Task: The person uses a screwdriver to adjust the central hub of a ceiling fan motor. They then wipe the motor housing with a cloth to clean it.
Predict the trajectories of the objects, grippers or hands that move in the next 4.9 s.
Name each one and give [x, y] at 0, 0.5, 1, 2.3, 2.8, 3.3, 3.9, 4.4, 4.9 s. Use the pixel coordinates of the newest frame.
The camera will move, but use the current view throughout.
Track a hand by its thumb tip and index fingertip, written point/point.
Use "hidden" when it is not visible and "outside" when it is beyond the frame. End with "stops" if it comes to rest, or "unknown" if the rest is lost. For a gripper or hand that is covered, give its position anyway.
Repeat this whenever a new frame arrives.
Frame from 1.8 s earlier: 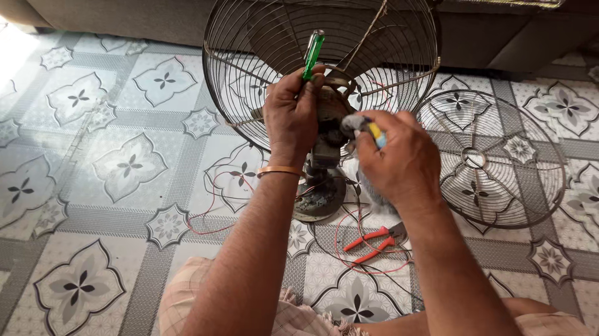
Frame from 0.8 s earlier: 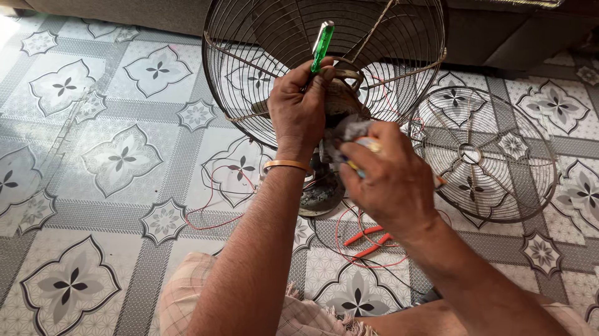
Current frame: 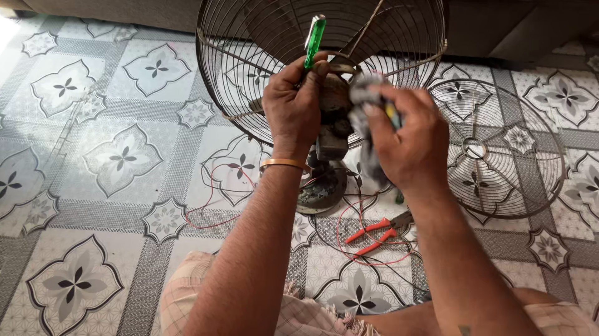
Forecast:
green tester screwdriver: [312, 49] [306, 47] [296, 54] [335, 88] [366, 104] [376, 74] [384, 45] [379, 34] [371, 43]
grey cleaning cloth: [372, 117] [344, 82] [336, 97] [342, 104] [353, 114] [358, 115] [357, 112] stops
left hand: [323, 66]/[323, 54] [316, 62]/[322, 53] [304, 65]/[317, 55] [323, 95]/[337, 71] [318, 97]/[332, 80] [341, 91]/[328, 88] [329, 89]/[318, 95] [330, 90]/[317, 95] [350, 78]/[335, 70]
right hand: [371, 109]/[373, 93] [327, 98]/[343, 81] [328, 112]/[342, 75] [332, 97]/[326, 82] [373, 96]/[360, 100] [386, 57]/[375, 47] [388, 39]/[404, 34] [384, 34]/[395, 20] [380, 46]/[385, 26]

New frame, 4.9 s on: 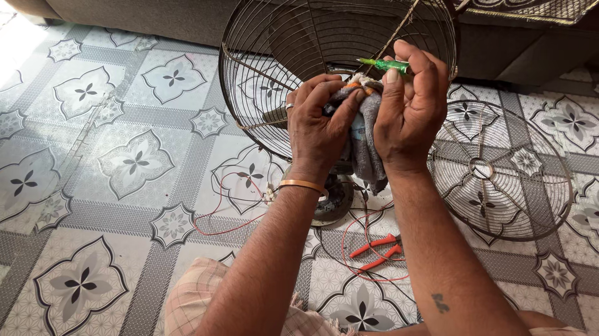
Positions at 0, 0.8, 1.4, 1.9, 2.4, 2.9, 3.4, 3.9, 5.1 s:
green tester screwdriver: [384, 65] [363, 64] [370, 70] [376, 74] [372, 76] [369, 77] [365, 76] [358, 78] [349, 74]
left hand: [362, 97]/[347, 89] [356, 101]/[353, 80] [356, 101]/[354, 84] [355, 104]/[355, 87] stops
right hand: [392, 69]/[398, 50] [374, 74]/[383, 59] [380, 84]/[388, 74] [397, 84]/[407, 76] [394, 79]/[398, 71] [390, 84]/[395, 74] [386, 83]/[389, 74] [379, 86]/[381, 76] [383, 80]/[396, 70]

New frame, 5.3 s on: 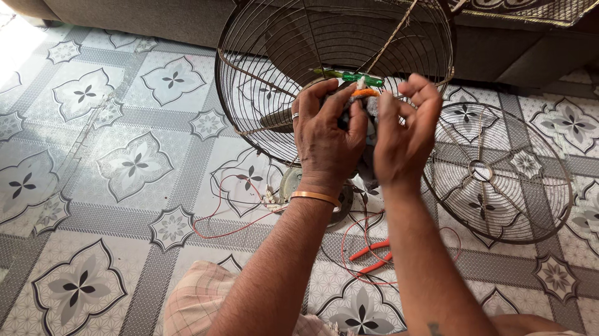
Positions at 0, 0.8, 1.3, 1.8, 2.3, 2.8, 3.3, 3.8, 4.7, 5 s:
grey cleaning cloth: [370, 131] [366, 139] [362, 115] [357, 120] [353, 121] [376, 167] [380, 168] [375, 149] [370, 171] [378, 159]
left hand: [357, 107]/[354, 88] [330, 106]/[344, 80] [320, 103]/[339, 77] [316, 106]/[340, 82] [312, 104]/[336, 79] [342, 141]/[326, 84] [358, 163]/[323, 106] [352, 160]/[316, 114] [347, 164]/[328, 117] [350, 160]/[346, 139]
right hand: [390, 97]/[411, 80] [380, 114]/[388, 124] [345, 120]/[356, 101] [341, 146]/[345, 135] [340, 157]/[345, 147] [395, 140]/[391, 129] [392, 153]/[391, 141] [397, 149]/[385, 125] [350, 142]/[355, 131] [361, 158]/[368, 127]

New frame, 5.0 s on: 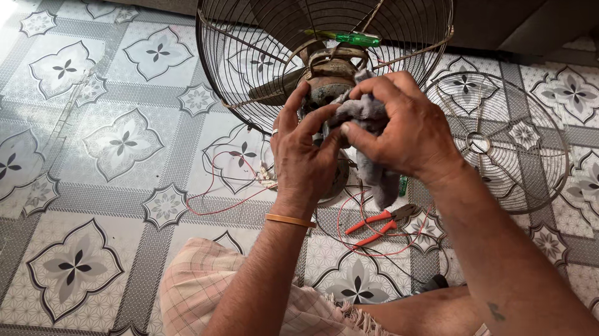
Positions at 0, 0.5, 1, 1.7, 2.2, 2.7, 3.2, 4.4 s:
grey cleaning cloth: [369, 131] [380, 141] [375, 146] [381, 158] [375, 161] [377, 161] [373, 160] [361, 141]
left hand: [341, 133]/[336, 111] [339, 101]/[330, 103] [325, 103]/[318, 108] [329, 105]/[318, 110] [330, 104]/[319, 113] [331, 104]/[323, 107] [330, 105]/[320, 111] [338, 121]/[335, 114]
right hand: [351, 130]/[359, 98] [368, 110]/[371, 103] [368, 123]/[369, 116] [372, 124]/[372, 122] [378, 123]/[378, 128] [378, 123]/[379, 127] [374, 123]/[380, 135] [364, 132]/[361, 111]

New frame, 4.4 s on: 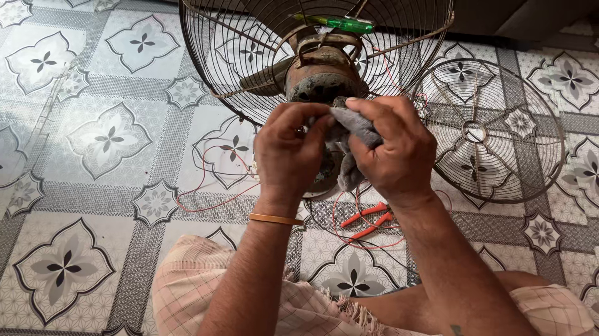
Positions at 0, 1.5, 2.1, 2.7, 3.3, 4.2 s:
grey cleaning cloth: [354, 135] [363, 148] [365, 114] [338, 71] [356, 147] [328, 84]
left hand: [330, 115]/[327, 108] [323, 102]/[327, 97] [300, 84]/[303, 77] [301, 78]/[302, 35] [298, 82]/[299, 35] [299, 90]/[297, 44]
right hand: [357, 126]/[354, 104] [379, 116]/[372, 106] [375, 81]/[371, 65] [323, 87]/[329, 63] [325, 85]/[324, 69] [328, 99]/[314, 78]

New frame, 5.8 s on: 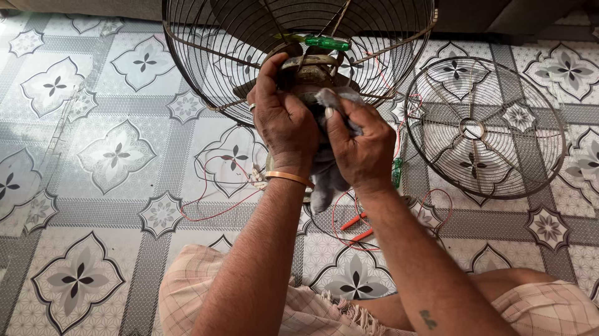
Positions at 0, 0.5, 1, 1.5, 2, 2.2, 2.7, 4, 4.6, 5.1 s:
grey cleaning cloth: [329, 135] [341, 149] [335, 160] [337, 148] [346, 125] [315, 154] [310, 161] [308, 158] [308, 164] [309, 166]
left hand: [286, 99]/[283, 57] [330, 89]/[300, 54] [326, 85]/[306, 50] [327, 78]/[303, 39] [331, 154]/[305, 124] [320, 161]/[285, 142] [296, 152]/[295, 147] [293, 150]/[288, 157] [292, 148]/[290, 157] [292, 153]/[293, 158]
right hand: [331, 111]/[327, 95] [358, 75]/[341, 86] [353, 106]/[345, 97] [362, 105]/[354, 87] [344, 133]/[353, 100] [336, 143]/[340, 124] [317, 151]/[336, 134] [316, 156]/[321, 142] [313, 143]/[327, 136] [316, 149]/[331, 144]

